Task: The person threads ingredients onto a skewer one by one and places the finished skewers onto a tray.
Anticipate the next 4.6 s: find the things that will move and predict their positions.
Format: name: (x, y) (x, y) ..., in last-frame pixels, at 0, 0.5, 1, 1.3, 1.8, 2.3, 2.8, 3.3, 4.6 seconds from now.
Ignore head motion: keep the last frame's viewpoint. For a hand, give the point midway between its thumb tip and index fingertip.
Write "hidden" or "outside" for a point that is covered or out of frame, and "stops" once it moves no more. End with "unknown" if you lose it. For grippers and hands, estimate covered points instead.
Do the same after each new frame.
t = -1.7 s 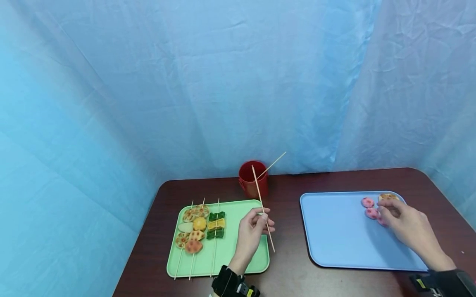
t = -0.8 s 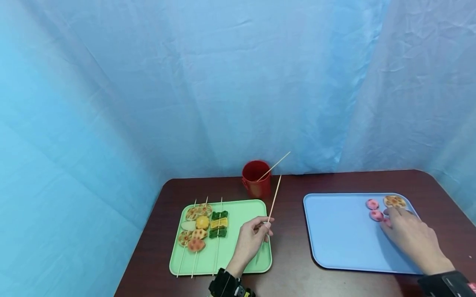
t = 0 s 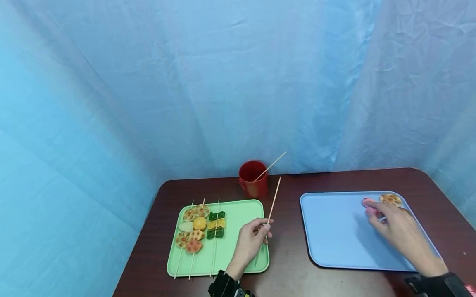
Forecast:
wooden skewer: (272, 210) (274, 214) (285, 223) (286, 227) (292, 231) (289, 229) (288, 226) (289, 221) (285, 217)
pink round food piece: (371, 210) (343, 211) (328, 207) (324, 204) (321, 201) (315, 202) (305, 203) (294, 211) (281, 222)
left hand: (273, 223) (274, 226) (281, 234) (283, 237) (287, 240) (284, 237) (284, 236) (286, 232) (282, 232)
right hand: (366, 209) (343, 205) (330, 201) (328, 199) (324, 196) (317, 197) (307, 199) (296, 207) (335, 203)

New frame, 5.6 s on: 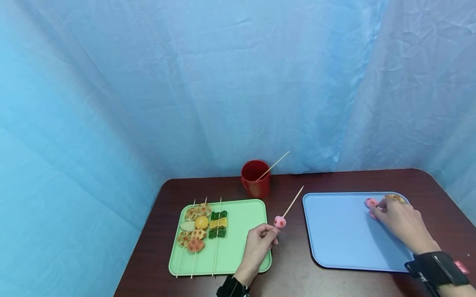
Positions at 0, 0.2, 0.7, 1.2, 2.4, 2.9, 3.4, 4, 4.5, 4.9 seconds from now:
wooden skewer: (283, 217) (283, 217) (283, 217) (282, 217) (288, 221) (294, 226) stops
pink round food piece: (280, 222) (280, 222) (280, 222) (279, 222) (285, 226) (290, 231) (291, 232) (293, 231) stops
pink round food piece: (374, 214) (373, 214) (375, 214) (370, 208) (333, 201) (327, 195) (323, 196) (316, 200) (307, 210) (303, 215)
left hand: (279, 231) (279, 231) (279, 231) (279, 231) (283, 235) (287, 240) (289, 241) (291, 240) stops
right hand: (375, 209) (376, 209) (378, 210) (368, 207) (335, 195) (331, 189) (326, 190) (318, 195) (308, 205) (303, 211)

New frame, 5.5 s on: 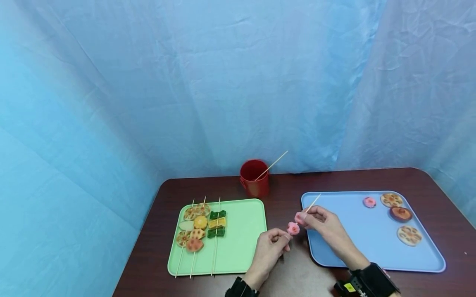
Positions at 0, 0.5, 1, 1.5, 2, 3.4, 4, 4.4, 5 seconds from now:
pink round food piece: (369, 202) (369, 202) (368, 201) (367, 201) (367, 200) (346, 206) (329, 204) (324, 198) (323, 194)
right hand: (303, 212) (335, 195) (359, 190) (365, 194) (368, 199) (342, 207) (326, 203) (324, 194) (324, 190)

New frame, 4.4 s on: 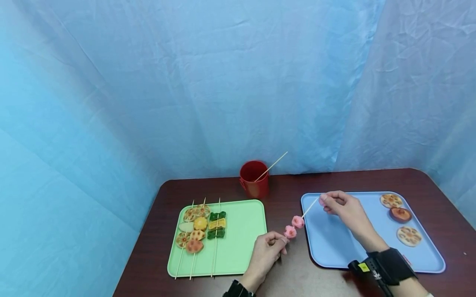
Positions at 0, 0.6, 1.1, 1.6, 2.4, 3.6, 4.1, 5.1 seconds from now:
wooden skewer: (293, 228) (295, 229) (295, 228) (295, 228) (296, 228) (297, 229) (297, 228) (266, 233)
pink round food piece: (290, 232) (292, 233) (292, 232) (292, 231) (294, 231) (295, 232) (296, 230) (267, 228)
pink round food piece: (297, 222) (299, 223) (299, 222) (300, 221) (301, 221) (302, 222) (302, 220) (271, 218)
pink round food piece: (324, 200) (322, 196) (319, 197) (315, 202) (313, 207) (309, 210) (308, 210) (275, 207)
left hand: (289, 241) (290, 242) (290, 242) (291, 240) (293, 240) (294, 241) (295, 240) (269, 238)
right hand: (323, 195) (323, 191) (321, 192) (317, 198) (314, 203) (311, 205) (309, 205) (328, 199)

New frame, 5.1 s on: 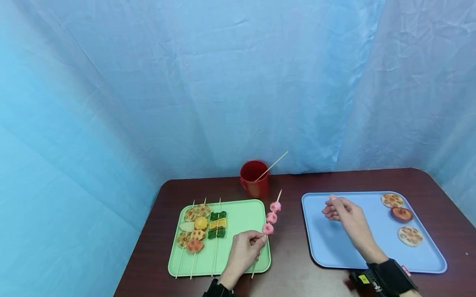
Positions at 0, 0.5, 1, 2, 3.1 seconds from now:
wooden skewer: (267, 233) (247, 236) (232, 237) stops
pink round food piece: (268, 229) (247, 229) (232, 230) hidden (230, 232)
pink round food piece: (271, 218) (250, 218) (234, 220) hidden (230, 222)
pink round food piece: (275, 207) (252, 208) (234, 211) stops
left hand: (269, 238) (249, 239) (236, 241) (241, 225) (267, 218)
right hand: (329, 199) (338, 199) (335, 201) (331, 199) (286, 157)

